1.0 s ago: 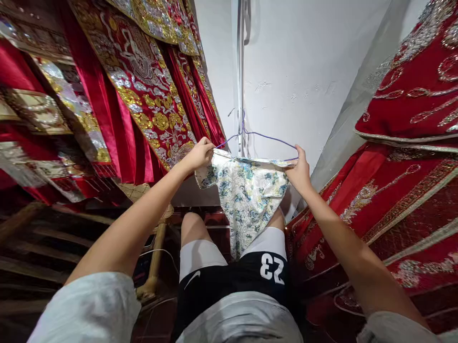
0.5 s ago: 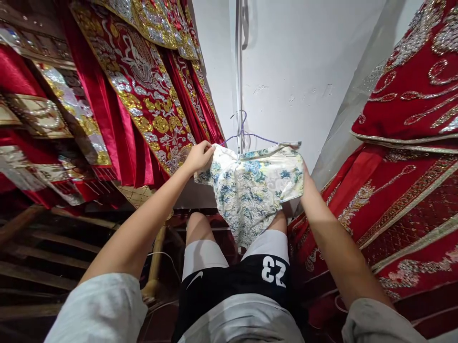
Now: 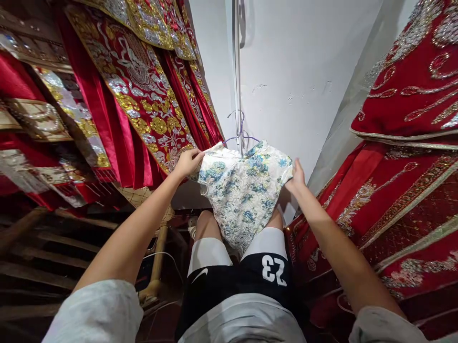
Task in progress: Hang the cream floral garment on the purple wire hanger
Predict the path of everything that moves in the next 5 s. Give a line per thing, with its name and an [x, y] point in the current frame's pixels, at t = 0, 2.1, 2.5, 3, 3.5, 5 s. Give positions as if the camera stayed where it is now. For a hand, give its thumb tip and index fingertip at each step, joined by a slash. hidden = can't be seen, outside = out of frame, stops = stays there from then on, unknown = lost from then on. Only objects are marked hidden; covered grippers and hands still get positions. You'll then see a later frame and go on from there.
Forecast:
cream floral garment: [245, 191] [234, 191] [235, 187] [238, 184] [238, 193] [245, 231]
purple wire hanger: [242, 140] [232, 144] stops
right hand: [284, 154]/[276, 158] [241, 202]/[245, 215] [241, 204]/[242, 214] [240, 151]/[241, 158] [239, 153]/[239, 162] [241, 196]/[233, 202]

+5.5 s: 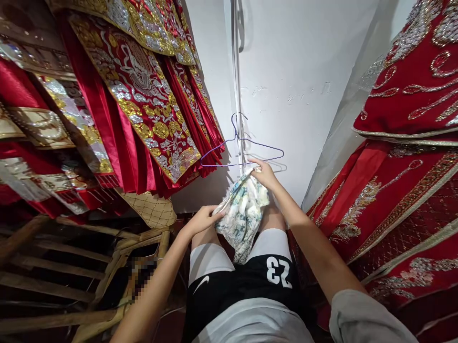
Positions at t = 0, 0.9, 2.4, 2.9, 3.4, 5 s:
cream floral garment: [243, 212] [240, 200] [244, 188] [201, 238] [230, 192] [240, 197]
purple wire hanger: [241, 152] [251, 150] [243, 135] [182, 183] [246, 137] [239, 148]
left hand: [227, 213]/[221, 220] [215, 162]/[217, 155] [209, 149]/[211, 156] [186, 147]/[206, 160] [206, 171]/[222, 172] unknown
right hand: [252, 172]/[246, 162] [260, 174]/[256, 176] [301, 133]/[283, 138] [236, 198]/[224, 170] [266, 166]/[272, 143] [262, 180]/[264, 170]

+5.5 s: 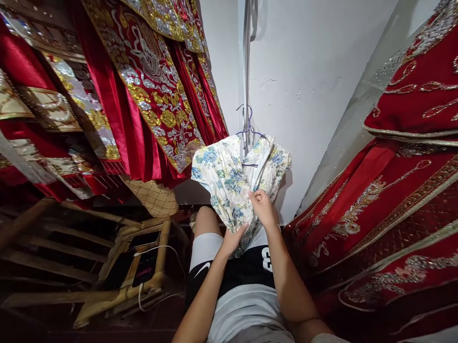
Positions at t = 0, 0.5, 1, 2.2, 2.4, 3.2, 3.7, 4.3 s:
cream floral garment: [240, 186] [243, 184] [244, 179] [244, 177] [240, 184] [247, 224] [249, 209] [241, 206]
left hand: [248, 223]/[240, 209] [244, 221]/[240, 213] [249, 209]/[248, 203] [200, 140]/[202, 141] [197, 165]/[198, 168] [250, 197]/[250, 200] [243, 197]/[236, 205] [219, 204]/[206, 209]
right hand: [248, 192]/[254, 201] [251, 198]/[254, 205] [248, 207]/[248, 215] [249, 179]/[249, 187] [245, 191]/[244, 198] [256, 184]/[243, 196] [252, 179]/[255, 178] [259, 171]/[257, 156]

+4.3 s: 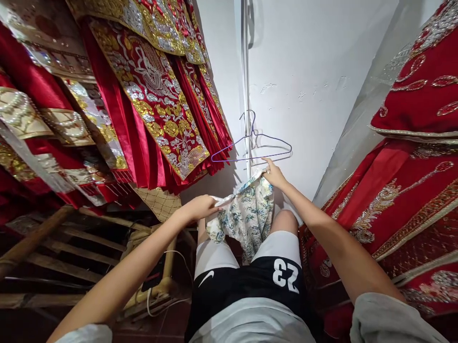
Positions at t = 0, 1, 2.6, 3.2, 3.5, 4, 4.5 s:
cream floral garment: [245, 212] [246, 205] [253, 193] [265, 194] [256, 194] [243, 194] [242, 194]
purple wire hanger: [252, 147] [252, 147] [248, 142] [246, 139] [246, 144] [247, 147] [247, 149]
left hand: [222, 209]/[210, 215] [220, 178]/[210, 181] [206, 155]/[210, 155] [242, 171]/[239, 138] unknown
right hand: [263, 174]/[260, 159] [277, 176]/[278, 177] [299, 150]/[287, 155] [315, 177]/[295, 165] [293, 228]/[278, 180] [272, 200]/[267, 195] [256, 205]/[258, 213]

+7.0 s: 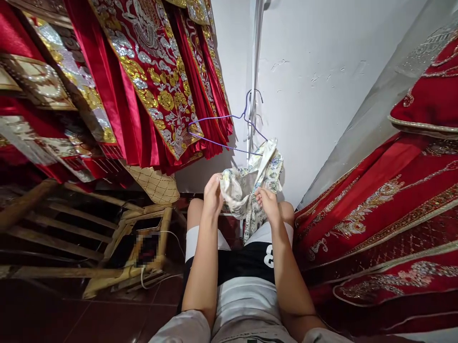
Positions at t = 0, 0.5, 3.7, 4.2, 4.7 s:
cream floral garment: [252, 188] [251, 209] [223, 188] [235, 181] [242, 180]
purple wire hanger: [233, 131] [233, 131] [198, 144] [254, 146] [247, 128]
left hand: [220, 177]/[224, 181] [250, 187]/[254, 192] [200, 124]/[215, 143] unknown
right hand: [257, 188]/[255, 198] [250, 188]/[250, 185] [250, 179]/[239, 159] [270, 161]/[276, 134] [265, 160]/[275, 128]

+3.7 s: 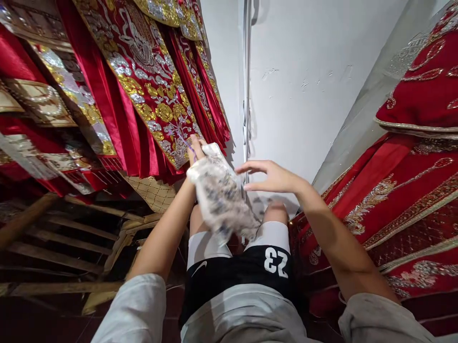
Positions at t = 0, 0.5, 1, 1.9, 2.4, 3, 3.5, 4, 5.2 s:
cream floral garment: [220, 193] [233, 185] [240, 184] [239, 176] [245, 175] [245, 181] [242, 172] [246, 199] [240, 198]
purple wire hanger: [192, 152] [247, 151] [239, 135] [248, 131] stops
right hand: [246, 183]/[235, 164] [266, 164]/[270, 137] [261, 163]/[269, 132] [243, 201]/[243, 211] [250, 145]/[249, 145] [248, 147]/[251, 159] [250, 176]/[252, 185] [252, 194]/[255, 204] [261, 162]/[264, 165]

